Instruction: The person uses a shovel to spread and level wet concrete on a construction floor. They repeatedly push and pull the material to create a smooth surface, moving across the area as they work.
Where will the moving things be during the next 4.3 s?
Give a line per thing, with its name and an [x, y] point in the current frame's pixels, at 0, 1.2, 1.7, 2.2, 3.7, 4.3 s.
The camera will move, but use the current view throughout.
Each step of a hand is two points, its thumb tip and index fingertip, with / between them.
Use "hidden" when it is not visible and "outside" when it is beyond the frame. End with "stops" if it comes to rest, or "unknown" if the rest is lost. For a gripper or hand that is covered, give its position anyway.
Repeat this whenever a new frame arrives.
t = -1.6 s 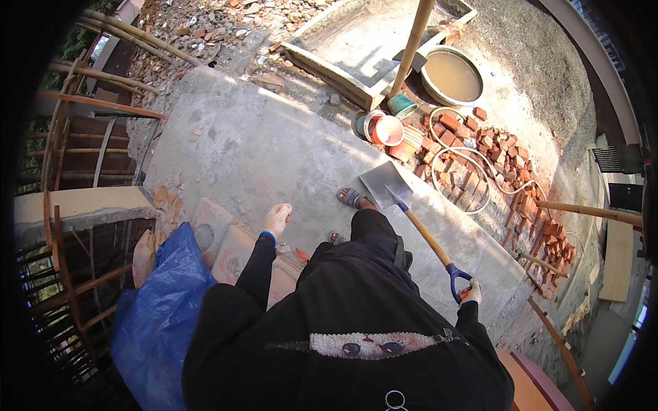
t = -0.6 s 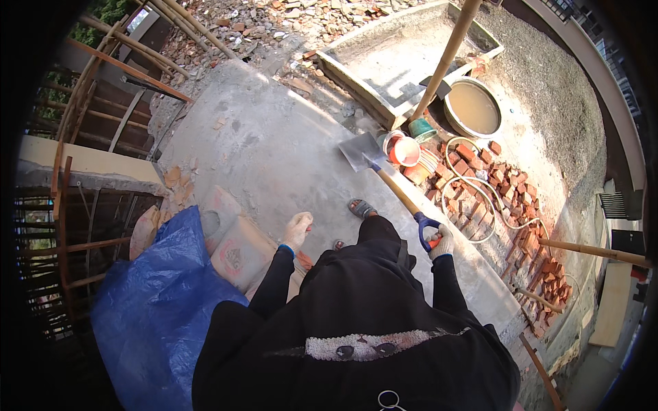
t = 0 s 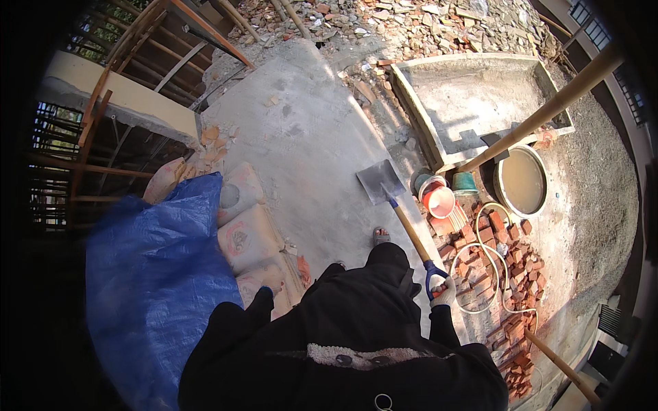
wooden shovel with blue and orange grip: [405, 223] [387, 158] [379, 127] [400, 159] [377, 152] [347, 116]
left hand: [285, 273]/[283, 275] [285, 211]/[287, 217] [310, 163]/[311, 170] [299, 188]/[300, 196] [319, 186]/[321, 194] [370, 131]/[380, 140]
right hand: [449, 277]/[447, 281] [442, 196]/[439, 202] [435, 157]/[434, 162] [467, 203]/[466, 210] [431, 198]/[429, 205] [373, 117]/[372, 123]

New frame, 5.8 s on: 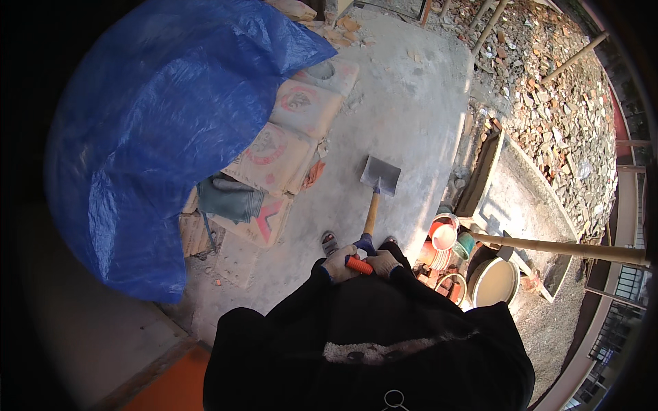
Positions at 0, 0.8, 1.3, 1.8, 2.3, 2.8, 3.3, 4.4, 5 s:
wooden shovel with blue and orange grip: [372, 213] [372, 162] [382, 108] [367, 142] [375, 84] [381, 135] [408, 113] [435, 148] [458, 201]
left hand: [355, 249]/[355, 252] [348, 210]/[350, 215] [368, 142]/[369, 146] [349, 192]/[351, 195] [361, 111]/[363, 114] [374, 183]/[372, 189] [410, 160]/[410, 163] [413, 171]/[404, 179] [310, 176]/[306, 185]
right hand: [368, 267]/[365, 263] [366, 215]/[365, 222] [384, 147]/[381, 149] [367, 196]/[368, 195] [377, 113]/[377, 117] [385, 182]/[384, 181] [425, 162]/[425, 161] [470, 199]/[468, 203] [505, 255]/[503, 260]

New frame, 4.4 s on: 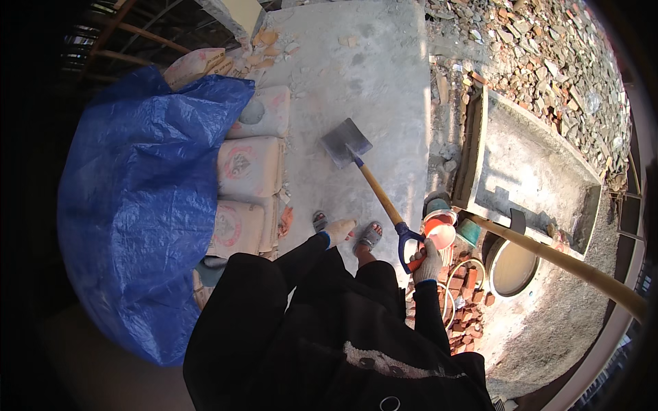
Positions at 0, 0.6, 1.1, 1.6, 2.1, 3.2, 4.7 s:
wooden shovel with blue and orange grip: [375, 188] [422, 236] [399, 237] [398, 238] [379, 254] [385, 184] [352, 131]
left hand: [355, 224]/[352, 231] [266, 251]/[267, 258] [357, 190]/[353, 194] [392, 251]/[398, 261] [376, 274]/[379, 278] [379, 227]/[379, 234] [359, 169]/[362, 174]
right hand: [429, 241]/[428, 246] [482, 294]/[479, 301] [450, 300]/[443, 306] [408, 256]/[403, 254] [385, 306]/[384, 296] [381, 256]/[383, 247] [362, 190]/[362, 184]

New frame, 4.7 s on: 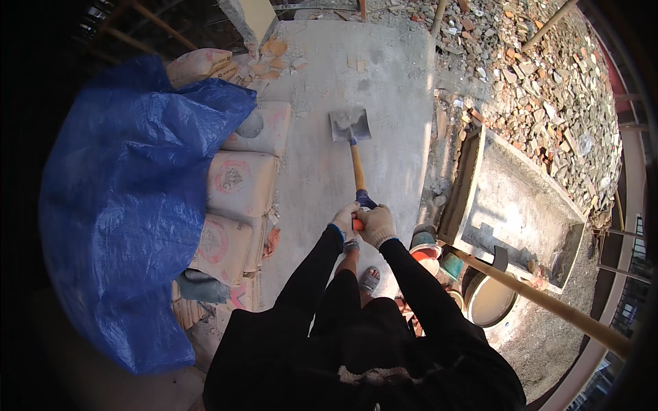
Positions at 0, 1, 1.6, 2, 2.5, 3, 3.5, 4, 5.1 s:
wooden shovel with blue and orange grip: [357, 164] [376, 133] [401, 169] [400, 198] [410, 180] [394, 218] [404, 133] [409, 184] [413, 172]
left hand: [358, 204]/[361, 209] [376, 180]/[378, 184] [412, 231]/[411, 236] [405, 273]/[402, 278] [411, 236]/[406, 244] [394, 295]/[390, 299] [400, 182]/[397, 187] [408, 255]/[401, 257] [408, 242]/[403, 246]
right hand: [361, 226]/[361, 220] [376, 197]/[377, 194] [411, 243]/[411, 241] [401, 287]/[401, 283] [412, 247]/[414, 239] [383, 315]/[392, 299] [386, 197]/[397, 187] [397, 276]/[410, 267] [399, 259]/[411, 251]

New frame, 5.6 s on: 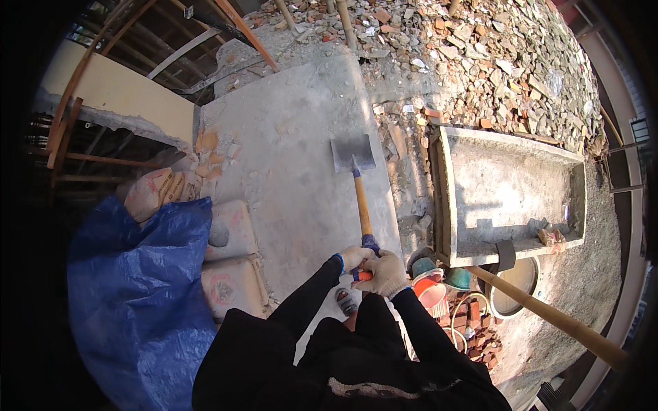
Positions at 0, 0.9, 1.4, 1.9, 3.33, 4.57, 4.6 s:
wooden shovel with blue and orange grip: [361, 198] [370, 179] [380, 251] [405, 246] [379, 151] [359, 44] [358, 42]
left hand: [373, 256]/[375, 262] [375, 236]/[374, 242] [382, 320]/[379, 325] [426, 313]/[421, 320] [267, 216]/[267, 223] [274, 142]/[276, 149] [277, 136]/[278, 144]
right hand: [357, 288]/[368, 272] [359, 266]/[370, 248] [364, 352]/[378, 341] [425, 340]/[426, 331] [403, 193]/[401, 199] [392, 48]/[391, 54] [388, 44]/[387, 49]

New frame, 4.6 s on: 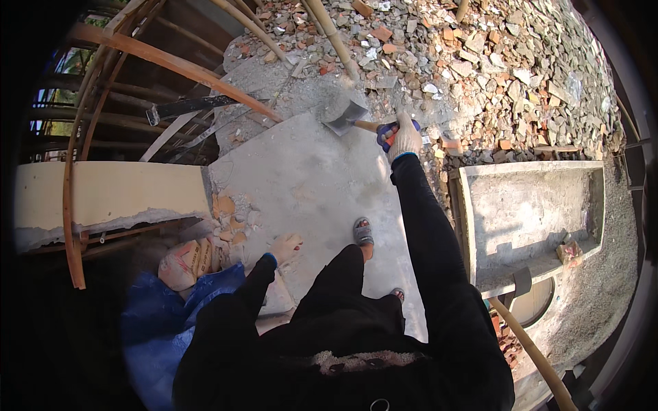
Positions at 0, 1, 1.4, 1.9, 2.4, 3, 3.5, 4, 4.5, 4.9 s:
wooden shovel with blue and orange grip: [366, 125] [423, 196] [399, 164] [427, 236] [435, 174] [387, 188] [391, 184] [341, 111] [405, 204] [383, 145]
left hand: [298, 239]/[300, 242] [290, 252]/[289, 260] [399, 191]/[403, 210] [461, 271]/[461, 279] [473, 186]/[473, 193] [408, 209]/[407, 215] [418, 213]/[418, 218] [359, 123]/[358, 129] [430, 237]/[429, 245] [401, 169]/[401, 175]
right hand: [403, 123]/[403, 132] [495, 241]/[492, 251] [449, 188]/[444, 199] [484, 298]/[480, 309] [508, 191]/[510, 200] [433, 245]/[431, 253] [450, 246]/[444, 253] [372, 136]/[370, 141] [459, 295]/[447, 300] [424, 207]/[418, 212]

